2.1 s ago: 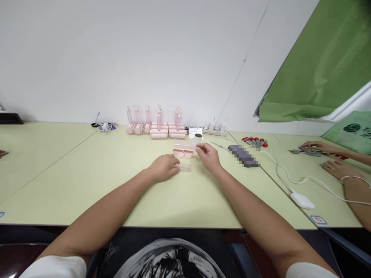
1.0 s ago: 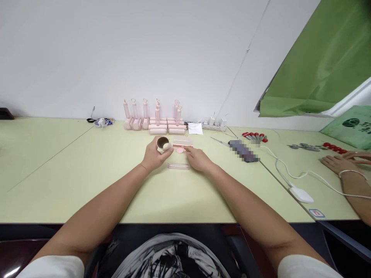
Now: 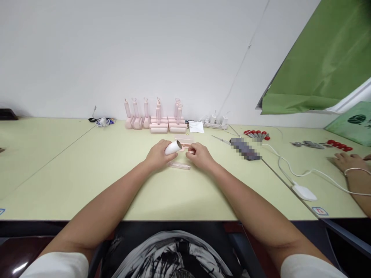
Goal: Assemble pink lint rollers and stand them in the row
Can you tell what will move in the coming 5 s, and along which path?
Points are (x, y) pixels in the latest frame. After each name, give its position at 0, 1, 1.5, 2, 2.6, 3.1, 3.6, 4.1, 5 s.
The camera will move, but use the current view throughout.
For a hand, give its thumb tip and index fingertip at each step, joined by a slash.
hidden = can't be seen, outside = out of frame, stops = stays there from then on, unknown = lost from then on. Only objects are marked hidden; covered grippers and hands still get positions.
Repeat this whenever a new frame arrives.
white adhesive paper roll: (173, 148) (173, 149) (170, 147) (161, 145) (165, 147) (177, 147) stops
round pink end cap: (188, 150) (181, 144) (173, 143) (159, 135) (157, 142) (166, 143) (167, 145) hidden hidden
round pink end cap: (181, 150) (181, 150) (181, 150) (185, 154) (186, 156) (189, 152) (189, 150) (188, 141) (185, 140)
left hand: (175, 155)/(173, 148) (178, 154)/(176, 149) (176, 151)/(172, 140) (166, 140)/(159, 135) (158, 136)/(155, 141) (170, 141)/(168, 140) (173, 145)/(170, 139) (179, 155)/(176, 147) (179, 152)/(175, 145)
right hand: (188, 153)/(190, 154) (183, 152)/(186, 148) (182, 153)/(181, 144) (184, 157)/(181, 155) (187, 157)/(184, 159) (189, 152)/(188, 148) (193, 142)/(184, 145) (191, 145)/(187, 136) (188, 151)/(191, 130)

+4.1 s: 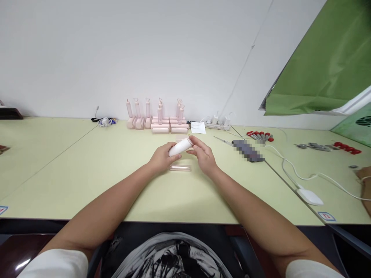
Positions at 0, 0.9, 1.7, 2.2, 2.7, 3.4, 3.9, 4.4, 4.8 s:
white adhesive paper roll: (180, 147) (178, 145) (166, 138) (166, 138) (177, 148) (172, 144) stops
round pink end cap: (190, 141) (187, 140) (168, 129) (174, 132) (181, 136) hidden hidden hidden hidden
left hand: (181, 155)/(178, 147) (180, 152)/(177, 145) (171, 141)/(166, 142) (172, 143)/(160, 129) (180, 159)/(176, 135) (176, 150)/(167, 132) (177, 145)/(170, 129) (178, 144)/(170, 128) (176, 142)/(168, 129)
right hand: (193, 145)/(189, 137) (189, 151)/(193, 130) (191, 150)/(189, 149) (193, 154)/(191, 154) unknown

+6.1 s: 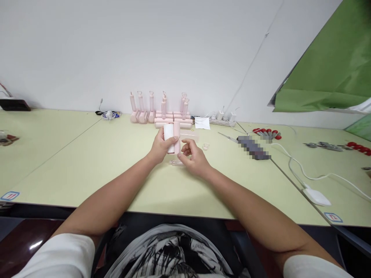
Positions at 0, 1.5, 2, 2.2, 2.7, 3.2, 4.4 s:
clear pink roller handle: (176, 163) (186, 145) (171, 141) (174, 143) (179, 150) (174, 140) (178, 149)
pink hanging loop plug: (206, 147) (206, 147) (206, 147) (204, 145) (190, 149) (194, 142) (189, 149)
left hand: (178, 136)/(172, 129) (176, 140)/(174, 136) (175, 134)/(173, 134) (178, 142)/(178, 141) (186, 153)/(185, 152) (181, 143)/(178, 138) (182, 153)/(177, 154)
right hand: (178, 156)/(180, 144) (185, 148)/(183, 146) (204, 142)/(205, 139) (201, 145)/(204, 148) (188, 146)/(190, 149) (193, 141)/(195, 146) (188, 151)/(185, 153)

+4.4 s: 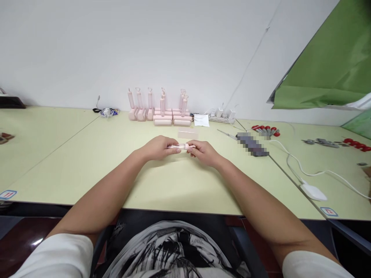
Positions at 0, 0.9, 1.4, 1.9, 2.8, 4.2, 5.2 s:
white adhesive paper roll: hidden hidden (166, 140) (166, 140) (166, 140) (163, 145) (171, 146)
pink roller frame: hidden hidden hidden hidden hidden (165, 150) (177, 150)
clear pink roller handle: (177, 147) (177, 148) (173, 150) (182, 147) (185, 153) (186, 149) (188, 154)
pink hanging loop plug: (188, 147) (187, 149) (182, 150) (190, 147) (197, 151) hidden hidden
left hand: (181, 151)/(177, 152) (180, 151)/(172, 155) (180, 150)/(170, 158) (183, 151)/(181, 146) (178, 156)/(178, 156) (169, 140)/(163, 140) (179, 147)/(179, 144)
right hand: (187, 149)/(185, 150) (187, 149)/(184, 151) (186, 151)/(179, 148) (188, 138)/(192, 154) (189, 146)/(197, 157) (184, 153)/(182, 150) (181, 155)/(182, 159)

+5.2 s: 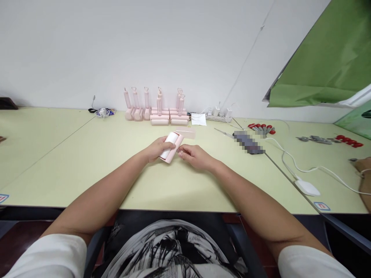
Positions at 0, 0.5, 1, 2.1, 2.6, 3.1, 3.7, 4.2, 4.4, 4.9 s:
white adhesive paper roll: (169, 145) (170, 146) (171, 146) (183, 129) (184, 130) (173, 142) (174, 139) (175, 143) hidden hidden
pink roller frame: (174, 149) (175, 151) (176, 151) (188, 135) (190, 135) (179, 146) (180, 144) (181, 147) (180, 145) (177, 143)
clear pink roller handle: (185, 153) (185, 154) (186, 155) (197, 144) (199, 148) (192, 155) (193, 154) (194, 159) (191, 159) (180, 126)
translucent pink roller cover: (186, 134) (186, 134) (186, 134) hidden hidden (169, 134) (168, 132) (175, 142) (177, 139) (174, 141)
pink hanging loop plug: hidden hidden hidden hidden (203, 162) (203, 169) (203, 167) (204, 172) (200, 171) (184, 111)
left hand: (176, 147)/(177, 143) (178, 149)/(177, 145) (179, 149)/(178, 144) (179, 122)/(177, 127) (180, 136)/(179, 130) (167, 138)/(167, 134) (166, 137)/(165, 133) (175, 147)/(177, 140) (180, 150)/(176, 136) (172, 148)/(169, 136)
right hand: (179, 154)/(180, 158) (178, 156)/(175, 157) (178, 155)/(175, 157) (187, 140)/(188, 145) (185, 142)/(187, 145) (179, 151)/(181, 155) (180, 150)/(182, 153) (177, 152)/(181, 156) (177, 148)/(180, 154) (180, 144)/(177, 150)

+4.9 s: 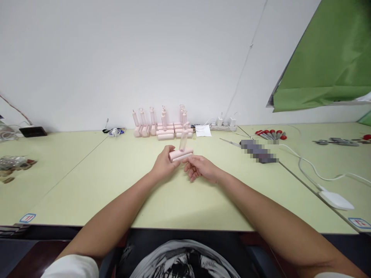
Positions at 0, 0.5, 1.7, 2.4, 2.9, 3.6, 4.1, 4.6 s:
pink roller frame: (182, 157) (143, 139) (142, 133) stops
clear pink roller handle: (184, 141) (138, 126) (137, 122) stops
translucent pink roller cover: (180, 155) (146, 142) (142, 137) stops
pink hanging loop plug: (187, 126) (134, 114) stops
pink lint roller with cover: (184, 133) (184, 133) (184, 133) (184, 133) (185, 132) (192, 138) (189, 155) (187, 150)
left hand: (179, 161)/(175, 150) (145, 144)/(137, 140) (138, 136)/(137, 131) (167, 122)/(159, 120) (188, 122)/(182, 120) (186, 130)/(183, 133) (183, 155)/(181, 154) (179, 149)/(178, 149)
right hand: (186, 157)/(183, 163) (182, 166)/(183, 170) (182, 169)/(183, 171) (181, 171)/(182, 171) (179, 171)/(179, 172) (184, 158)/(186, 158) (187, 158)/(189, 151) (191, 154)/(192, 145)

